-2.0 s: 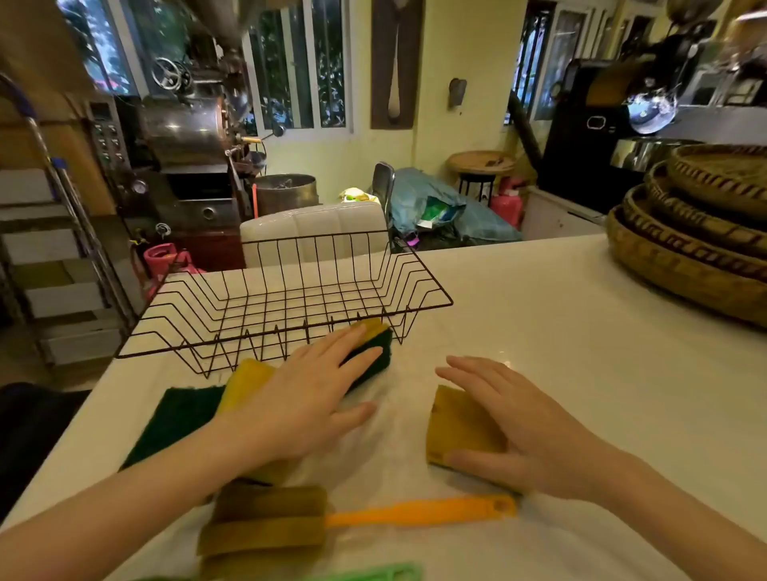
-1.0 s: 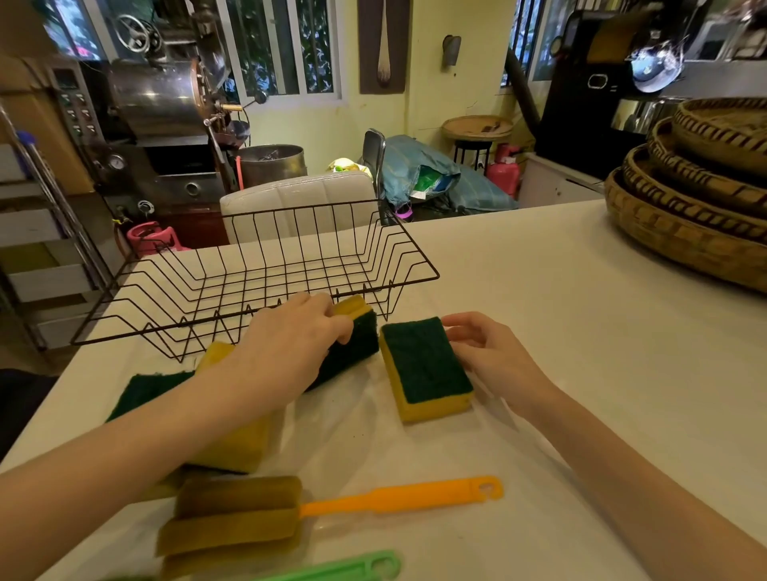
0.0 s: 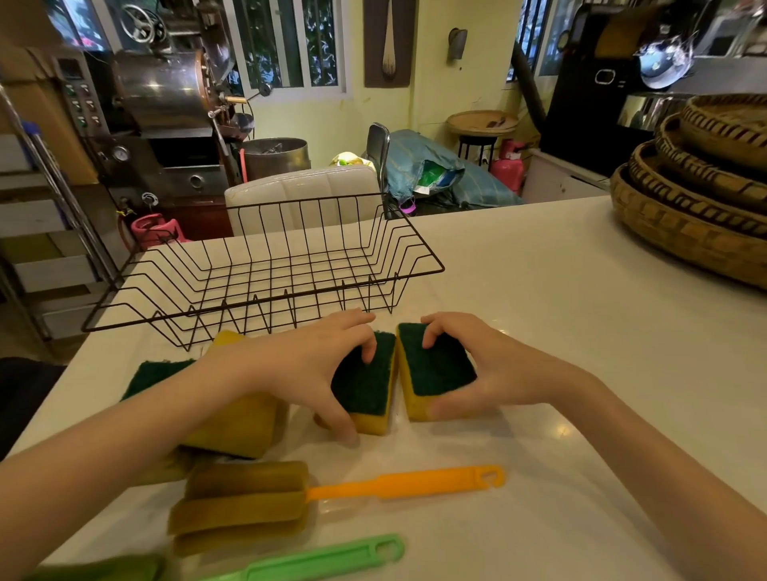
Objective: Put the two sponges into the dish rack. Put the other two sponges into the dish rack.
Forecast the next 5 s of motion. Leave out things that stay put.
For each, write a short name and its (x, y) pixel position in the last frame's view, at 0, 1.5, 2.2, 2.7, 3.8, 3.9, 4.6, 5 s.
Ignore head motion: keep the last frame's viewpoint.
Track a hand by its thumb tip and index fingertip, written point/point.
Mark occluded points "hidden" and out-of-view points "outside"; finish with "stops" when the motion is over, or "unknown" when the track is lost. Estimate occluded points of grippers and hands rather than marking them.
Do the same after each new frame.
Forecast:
yellow and green sponge: (436, 371) (259, 243) (254, 260) stops
yellow and green sponge: (363, 383) (210, 263) stops
yellow and green sponge: (156, 389) (156, 389) (156, 389) (156, 389) (150, 422) stops
yellow and green sponge: (237, 407) (237, 407) (237, 407) (237, 407) (251, 375) (272, 372) (305, 384) (276, 394)
left hand: (362, 436)/(374, 368) (218, 282)/(216, 253) (221, 283)/(223, 254) (203, 268)/(208, 221) (159, 439)/(177, 366) stops
right hand: (423, 403)/(416, 350) (260, 261)/(252, 230) (258, 278)/(240, 249) (211, 266)/(198, 216) (228, 420)/(225, 338) (245, 395)/(229, 340) (219, 397)/(216, 323) (205, 412)/(212, 349)

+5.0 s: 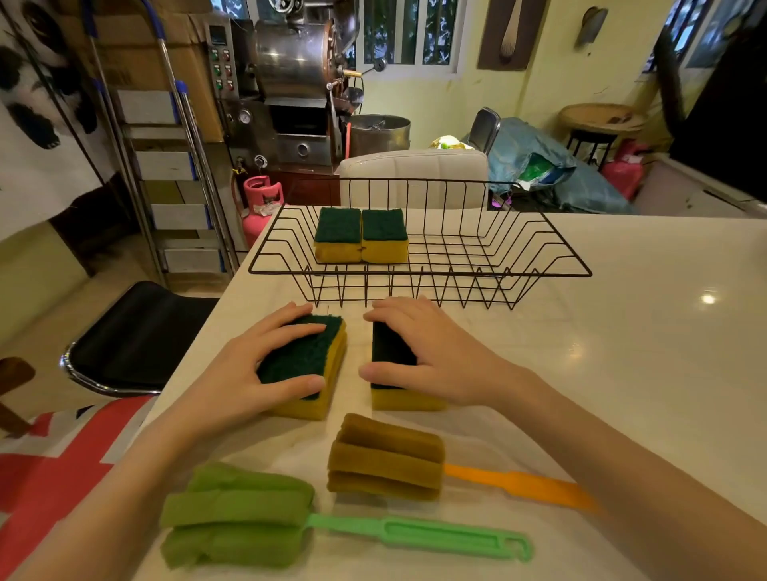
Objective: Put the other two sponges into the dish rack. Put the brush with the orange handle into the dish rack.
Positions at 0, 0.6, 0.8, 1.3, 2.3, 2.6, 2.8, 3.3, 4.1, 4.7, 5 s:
yellow and green sponge: (304, 363) (309, 364) (322, 355) (426, 196) (429, 242) (429, 241) (430, 240) (429, 232) stops
yellow and green sponge: (403, 365) (406, 361) (427, 347) (506, 181) (476, 238) (475, 239) (476, 239) (476, 232) stops
sponge brush with orange handle: (463, 473) (463, 473) (463, 473) (463, 473) (463, 473) (463, 473) (463, 473) (463, 473) (463, 473) (467, 417) (458, 290)
left hand: (322, 387)/(333, 319) (303, 417)/(347, 311) (325, 397)/(371, 304) (445, 215)/(461, 138) (444, 256)/(449, 207) (441, 257)/(447, 206) (443, 257)/(448, 206) (466, 229)/(465, 167) (425, 504)/(461, 371) (431, 451)/(453, 384) (424, 318)/(443, 258)
right hand: (353, 368)/(355, 310) (401, 397)/(390, 330) (424, 379)/(410, 314) (503, 201)/(498, 136) (475, 255)/(463, 217) (475, 256)/(463, 220) (473, 256)/(464, 221) (461, 228)/(460, 141) (489, 488)/(454, 392) (505, 434)/(496, 422) (493, 304)/(486, 293)

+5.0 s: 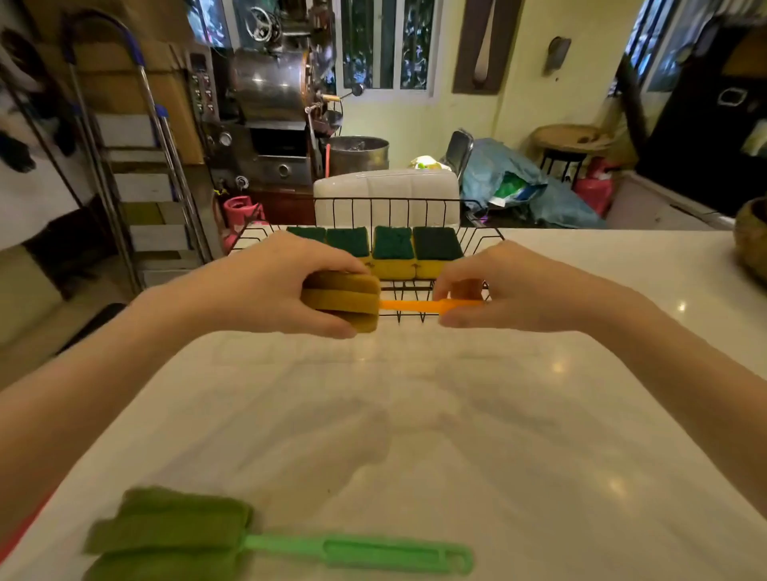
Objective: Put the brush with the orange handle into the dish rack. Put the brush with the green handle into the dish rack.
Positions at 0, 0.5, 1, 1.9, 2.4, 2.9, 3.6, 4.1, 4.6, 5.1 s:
sponge brush with orange handle: (399, 305) (367, 258) (349, 285) stops
sponge brush with green handle: (276, 545) (276, 545) (276, 545) (276, 545) (276, 545) (280, 548) (356, 334) (386, 242) (410, 164) (398, 204)
left hand: (361, 334)/(386, 275) (339, 271)/(350, 232) (321, 295)/(329, 266) (329, 266)/(335, 225) (256, 424)/(284, 313) outside/(249, 503) (310, 365)/(331, 301) (354, 262)/(359, 216) (354, 203)/(318, 139) (354, 232)/(361, 215)
right hand: (434, 318)/(430, 308) (399, 258)/(388, 253) (381, 282)/(373, 282) (359, 270)/(344, 236) (269, 445)/(245, 365) (290, 571)/(275, 535) (363, 343)/(350, 333) (398, 243)/(384, 235) (404, 175)/(397, 169) (383, 229)/(375, 229)

